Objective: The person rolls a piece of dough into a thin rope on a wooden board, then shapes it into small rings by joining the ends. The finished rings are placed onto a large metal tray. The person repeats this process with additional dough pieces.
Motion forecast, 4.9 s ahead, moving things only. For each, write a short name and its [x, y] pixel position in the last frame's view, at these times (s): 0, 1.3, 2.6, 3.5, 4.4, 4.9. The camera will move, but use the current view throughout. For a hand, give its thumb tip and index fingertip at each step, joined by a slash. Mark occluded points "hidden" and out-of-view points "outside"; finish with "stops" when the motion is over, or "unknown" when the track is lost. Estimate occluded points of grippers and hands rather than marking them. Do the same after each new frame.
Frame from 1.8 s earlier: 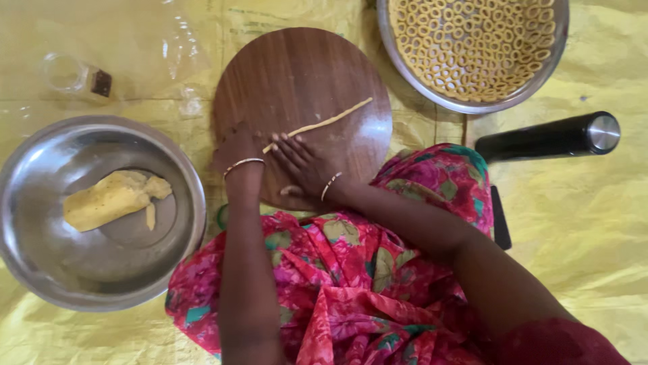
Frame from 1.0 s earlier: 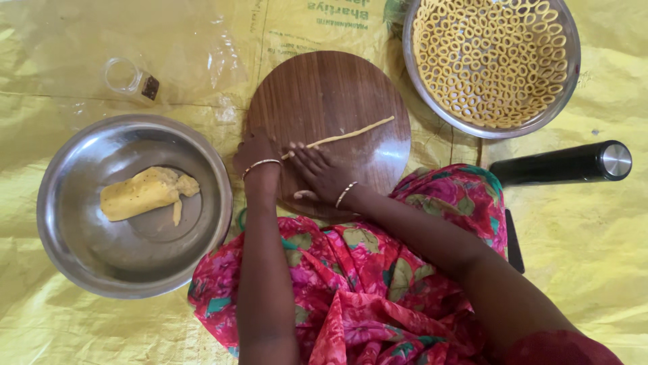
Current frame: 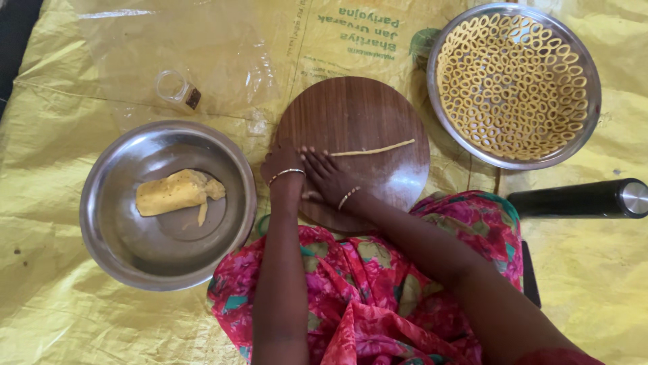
thin yellow dough rope: [356, 153] [361, 153] [356, 132] [360, 127] [364, 141] [366, 145]
left hand: [297, 151]/[288, 146] [316, 171]/[306, 155] [309, 142]/[303, 129] [306, 134]/[300, 126] stops
right hand: [304, 196]/[305, 157] [405, 151]/[405, 135] [349, 150]/[364, 118] [338, 146]/[350, 115] [340, 178]/[355, 141] [316, 169]/[323, 132]

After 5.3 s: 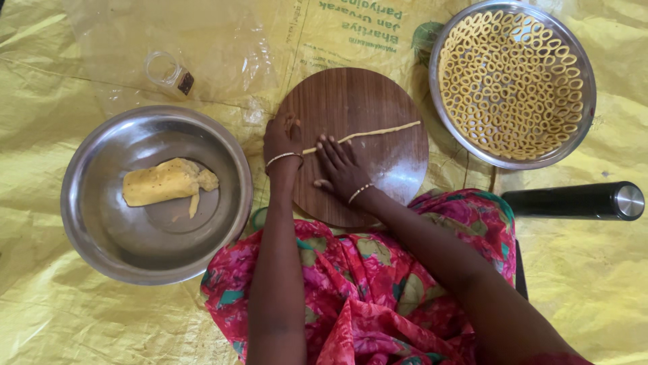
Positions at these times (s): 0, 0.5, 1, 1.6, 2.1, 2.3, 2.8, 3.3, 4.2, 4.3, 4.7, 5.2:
right hand: [314, 180]/[321, 142] [297, 155]/[301, 121] [303, 192]/[308, 156] [295, 196]/[298, 163] [287, 169]/[287, 138] [291, 193]/[292, 163] [287, 190]/[285, 164] [285, 182]/[282, 158] [289, 162]/[293, 127] [292, 181]/[298, 143] [298, 175]/[304, 137] [311, 187]/[319, 149]

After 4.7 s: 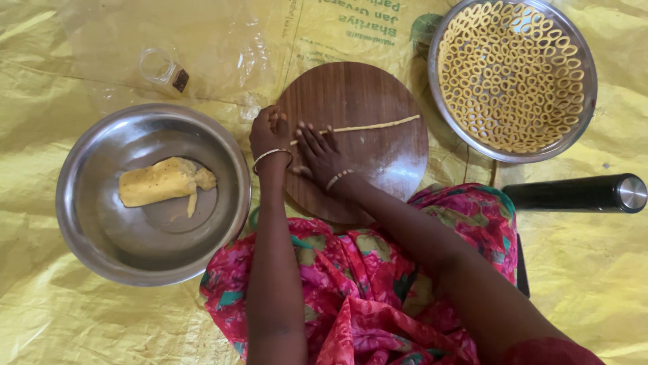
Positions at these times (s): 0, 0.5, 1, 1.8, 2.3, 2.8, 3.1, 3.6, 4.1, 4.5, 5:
thin yellow dough rope: [354, 128] [352, 128] [351, 124] [349, 123] [348, 118] [352, 121] [349, 119] [356, 122] [359, 122] [366, 123] [369, 123]
left hand: [283, 115]/[276, 108] [285, 116]/[277, 109] [282, 118]/[278, 109] [287, 121]/[280, 115] [287, 123]/[280, 117] [292, 149]/[286, 136] [306, 141]/[296, 135] [318, 139]/[322, 145] [324, 136]/[327, 137] [332, 136]/[335, 135] [338, 139]/[339, 137]
right hand: [295, 169]/[300, 130] [308, 181]/[316, 142] [304, 168]/[313, 128] [340, 166]/[345, 129] [353, 144]/[363, 111] [378, 141]/[389, 117] [350, 153]/[351, 139] [340, 153]/[336, 149] [352, 148]/[347, 143] [354, 143]/[348, 135] [350, 143]/[351, 134]

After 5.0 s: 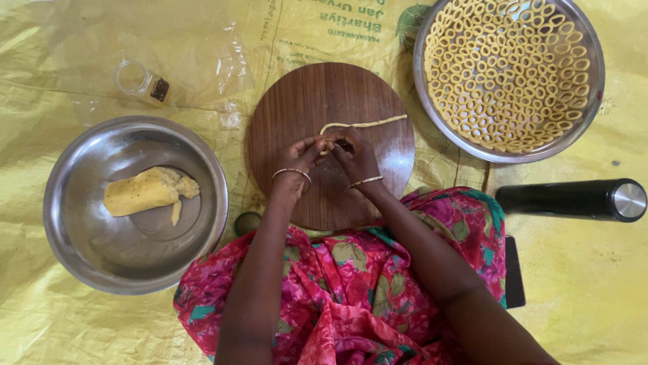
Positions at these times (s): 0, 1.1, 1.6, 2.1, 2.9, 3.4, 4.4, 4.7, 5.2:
thin yellow dough rope: [351, 125] [354, 125] [353, 125] [353, 125] [351, 127] [349, 123] [357, 123] [362, 123] [370, 121]
small yellow dough ring: [325, 148] [303, 139] [310, 140] [321, 145] [293, 147] [280, 141] stops
left hand: [320, 143]/[323, 139] [306, 138]/[300, 135] [305, 135]/[306, 130] [312, 138]/[314, 136] [291, 144]/[284, 136] [282, 138]/[269, 124] [315, 137]/[318, 137] [317, 139]/[320, 138] [322, 142]/[322, 140]
right hand: [330, 147]/[332, 138] [328, 155]/[323, 145] [325, 145]/[325, 137] [331, 142]/[329, 132] [323, 165]/[317, 157] [318, 177]/[313, 166] [338, 135]/[334, 135] [333, 142]/[332, 136] [344, 142]/[339, 128]

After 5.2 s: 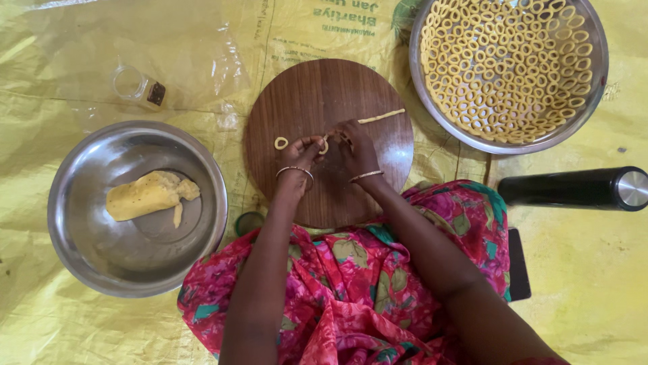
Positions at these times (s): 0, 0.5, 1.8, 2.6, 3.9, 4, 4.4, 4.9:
thin yellow dough rope: [367, 120] [362, 122] [363, 123] [363, 123] [350, 132] [351, 130] [371, 128] [341, 133]
small yellow dough ring: [323, 146] [313, 144] [324, 144] [320, 142] [301, 124] stops
right hand: [341, 142]/[335, 128] [330, 149]/[325, 141] [332, 140]/[332, 131] [333, 135]/[331, 126] [330, 161]/[328, 153] [338, 151]/[336, 145] [339, 138]/[341, 133] [353, 136]/[344, 125]

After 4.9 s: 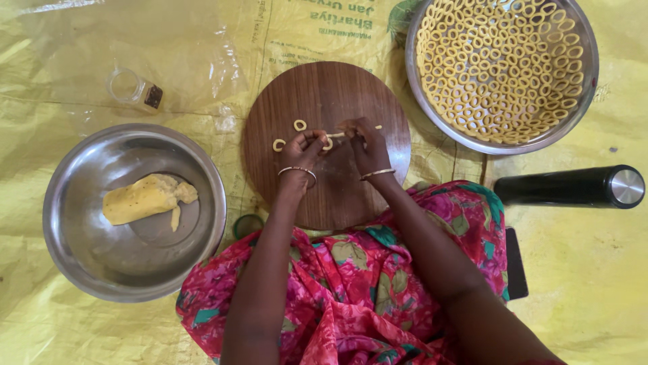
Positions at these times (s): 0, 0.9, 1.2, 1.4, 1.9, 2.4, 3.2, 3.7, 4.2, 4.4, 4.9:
thin yellow dough rope: [340, 134] [335, 155] [335, 155] [335, 155] [335, 155] [335, 155] [344, 141] [349, 141] [347, 141] [346, 144] [345, 135]
small yellow dough ring: [327, 144] [315, 138] [325, 141] [326, 144] [327, 144] [324, 141] hidden hidden hidden hidden hidden
left hand: [324, 137]/[323, 134] [309, 134]/[309, 130] [318, 136]/[320, 136] [324, 139]/[323, 135] [320, 138]/[323, 135] [318, 141]/[317, 132] [305, 149]/[305, 138] [321, 157]/[317, 149] [310, 154]/[313, 147] [309, 153]/[310, 145] [303, 151]/[303, 139]
right hand: [352, 137]/[343, 126] [332, 145]/[330, 136] [335, 141]/[335, 133] [335, 140]/[334, 131] [337, 139]/[338, 129] [338, 136]/[339, 128] [356, 141]/[353, 129] [383, 131]/[379, 125] [364, 148]/[363, 125] [348, 171]/[350, 139] [331, 162]/[336, 126]

